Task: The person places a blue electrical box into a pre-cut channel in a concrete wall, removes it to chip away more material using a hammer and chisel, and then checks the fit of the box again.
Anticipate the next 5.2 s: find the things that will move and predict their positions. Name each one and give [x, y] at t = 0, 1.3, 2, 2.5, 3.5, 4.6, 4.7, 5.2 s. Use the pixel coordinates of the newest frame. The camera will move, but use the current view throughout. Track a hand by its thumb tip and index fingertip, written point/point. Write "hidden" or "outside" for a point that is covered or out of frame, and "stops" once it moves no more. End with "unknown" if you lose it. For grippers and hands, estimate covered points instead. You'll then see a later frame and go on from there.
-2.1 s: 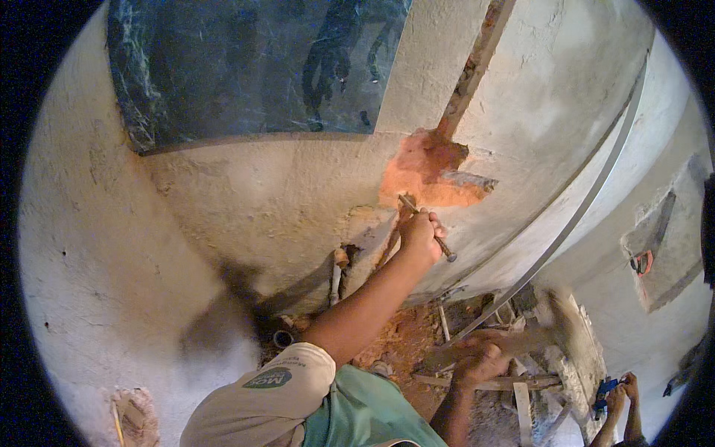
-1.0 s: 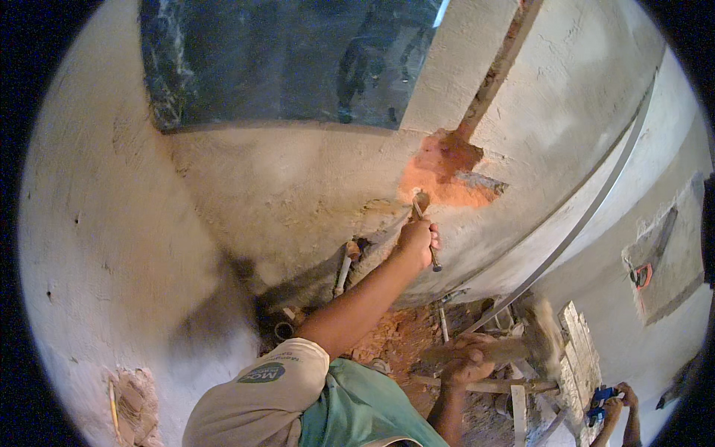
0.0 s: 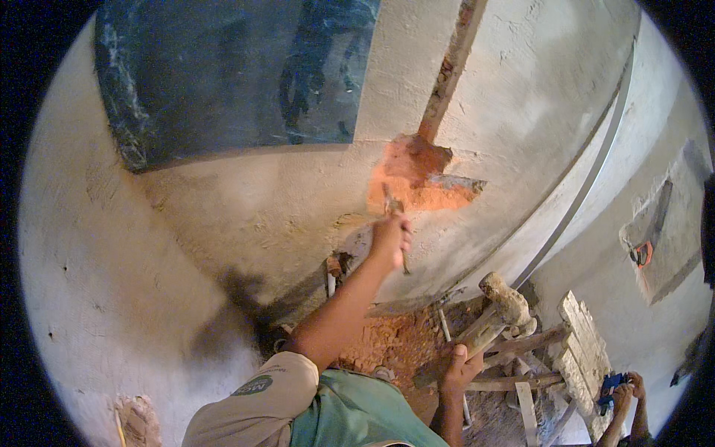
wooden-handled ball-peen hammer: [483, 331] [452, 291] [471, 281] [473, 275] [515, 237] [521, 150] [525, 154] [529, 175]
steel chisel: [397, 229] [420, 210] [375, 174] [377, 152] [425, 152] [424, 165] [422, 165] [401, 162]
left hand: [406, 217]/[406, 220] [422, 192]/[422, 195] [379, 161]/[402, 171] [390, 154]/[393, 147] [433, 164]/[420, 155] [431, 175]/[423, 165] [433, 173]/[424, 164] [417, 172]/[405, 163]
right hand: [463, 345]/[462, 343] [435, 306]/[441, 304] [460, 300]/[459, 296] [466, 290]/[464, 293] [496, 268]/[501, 270] [490, 216]/[507, 222] [491, 217]/[507, 223] [509, 234]/[518, 242]

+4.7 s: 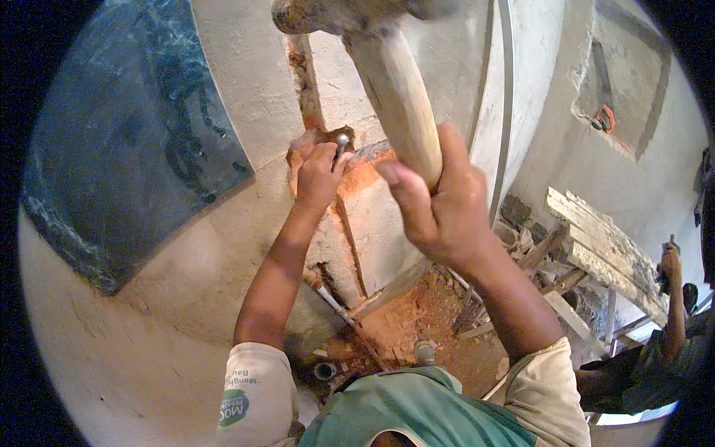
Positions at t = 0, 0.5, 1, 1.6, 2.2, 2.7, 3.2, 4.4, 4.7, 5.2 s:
wooden-handled ball-peen hammer: [395, 95] [411, 112] [357, 164] [376, 126] [375, 188] [541, 178] [519, 195] [456, 213] [423, 218] [470, 227]
steel chisel: [337, 152] [318, 161] [325, 152] [334, 141] [348, 152] [360, 160] [359, 171] [369, 177] [371, 179] [348, 189]
left hand: [350, 154]/[339, 150] [336, 161]/[322, 159] [337, 154]/[330, 146] [348, 150]/[334, 139] [353, 157]/[342, 142] [360, 172]/[359, 161] [363, 180]/[366, 166] [367, 186]/[374, 175] [368, 185]/[374, 174] [345, 203]/[349, 187]
right hand: [391, 173]/[418, 167] [419, 178]/[441, 179] [376, 207]/[399, 195] [375, 183]/[397, 175] [388, 224]/[409, 223] [500, 219]/[497, 223] [474, 231]/[470, 230] [433, 246]/[444, 245] [421, 249]/[430, 250] [450, 259]/[454, 258]

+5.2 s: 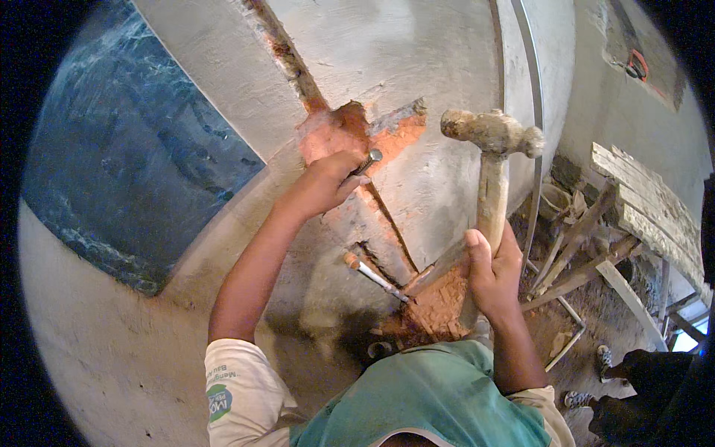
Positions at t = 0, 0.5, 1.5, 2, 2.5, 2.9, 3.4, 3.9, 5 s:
wooden-handled ball-peen hammer: [493, 192] [477, 203] [485, 258] [506, 252] [531, 232] [557, 195] [478, 194] [481, 179] [539, 199]
steel chisel: [362, 167] [357, 177] [353, 224] [380, 217] [388, 190] [393, 178] [383, 174] [382, 173] [382, 182]
left hand: [361, 182]/[363, 164] [356, 189]/[361, 175] [338, 225]/[342, 212] [382, 212]/[387, 210] [375, 177]/[383, 183] [376, 169]/[383, 174] [362, 165]/[368, 170] [360, 165]/[367, 167] [369, 173]/[368, 177]
right hand: [472, 232]/[479, 229] [456, 245]/[464, 238] [473, 285]/[476, 287] [492, 281]/[497, 281] [517, 265]/[517, 267] [518, 230]/[514, 227] [485, 214]/[486, 215] [487, 206]/[488, 203] [484, 230]/[482, 218]

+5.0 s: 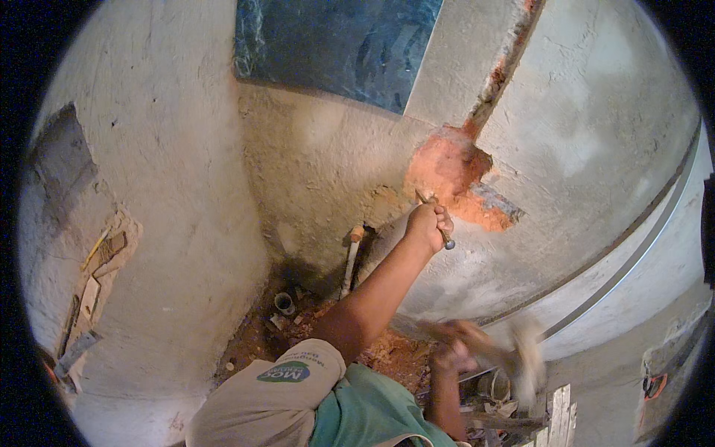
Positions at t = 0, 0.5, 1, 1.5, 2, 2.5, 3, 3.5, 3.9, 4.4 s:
wooden-handled ball-peen hammer: [497, 354] [443, 292] [458, 293] [523, 356] [496, 322] [447, 289] [465, 293] [478, 312] [449, 299] [490, 351]
steel chisel: [433, 219] [416, 207] [421, 209] [426, 214] [431, 208] [415, 210] [405, 208] [398, 217] [404, 217] [416, 224]
left hand: [435, 204]/[431, 205] [424, 192]/[426, 194] [422, 190]/[428, 195] [430, 200]/[428, 202] [431, 192]/[430, 192] [424, 198]/[423, 196] [416, 201]/[414, 201] [407, 202]/[408, 205] [408, 207]/[410, 212] [432, 219]/[435, 225]
right hand: [445, 325]/[453, 317] [435, 307]/[443, 304] [444, 305]/[450, 304] [487, 339]/[477, 330] [456, 318]/[464, 314] [437, 305]/[440, 306] [439, 305]/[443, 304] [447, 316]/[451, 311] [426, 310]/[437, 307] [470, 355]/[472, 355]

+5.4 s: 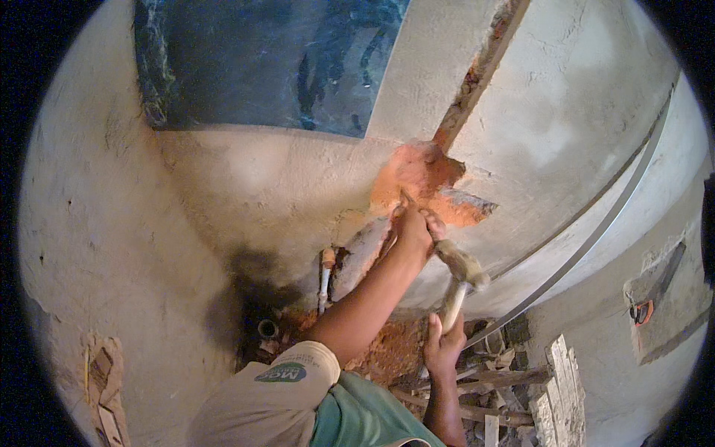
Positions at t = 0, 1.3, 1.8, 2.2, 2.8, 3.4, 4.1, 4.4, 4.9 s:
wooden-handled ball-peen hammer: [454, 299] [493, 331] [514, 361] [486, 327] [531, 312] [544, 318] [519, 313] [478, 326] [477, 347]
steel chisel: [421, 219] [432, 227] [429, 225] [431, 231] [435, 218] [440, 227] [432, 211] [399, 242] [392, 249]
left hand: [413, 197]/[417, 216] [425, 206]/[432, 216] [428, 206]/[434, 214] [428, 211]/[436, 219] [435, 198]/[437, 204] [434, 205]/[437, 211] [420, 188]/[426, 193] [400, 216]/[404, 221] [403, 235]/[405, 235]
right hand: [444, 328]/[453, 323] [465, 335]/[470, 331] [477, 350]/[474, 338] [468, 335]/[473, 328] [508, 328]/[501, 322] [522, 326]/[514, 328] [471, 313]/[474, 313] [461, 335]/[464, 334] [463, 358]/[464, 356]

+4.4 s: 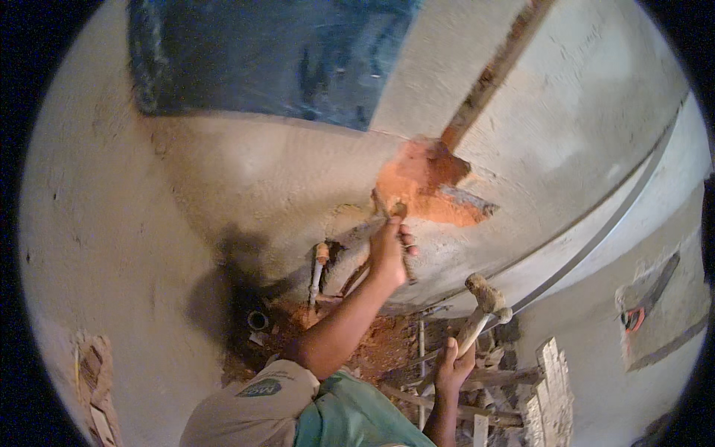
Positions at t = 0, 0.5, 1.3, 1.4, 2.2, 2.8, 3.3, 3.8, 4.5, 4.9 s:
wooden-handled ball-peen hammer: [473, 329] [469, 348] [478, 344] [478, 344] [521, 401] [458, 332] [459, 339] [574, 311] [480, 320] [377, 303]
steel chisel: [397, 240] [389, 247] [432, 263] [428, 261] [448, 241] [433, 238] [432, 235] [455, 213] [430, 239] [398, 280]
left hand: [399, 214]/[403, 218] [401, 233]/[403, 233] [440, 254]/[441, 263] [436, 250]/[439, 261] [447, 221]/[446, 229] [439, 216]/[436, 219] [438, 215]/[436, 223] [446, 192]/[449, 195] [433, 225]/[436, 240] [393, 304]/[392, 296]
right hand: [455, 337]/[457, 335] [455, 358]/[456, 356] [464, 356]/[463, 352] [464, 358]/[463, 354] [471, 386]/[481, 372] [436, 342]/[442, 340] [435, 347]/[446, 344] [534, 325]/[521, 324] [452, 332]/[457, 332] [391, 338]/[381, 336]

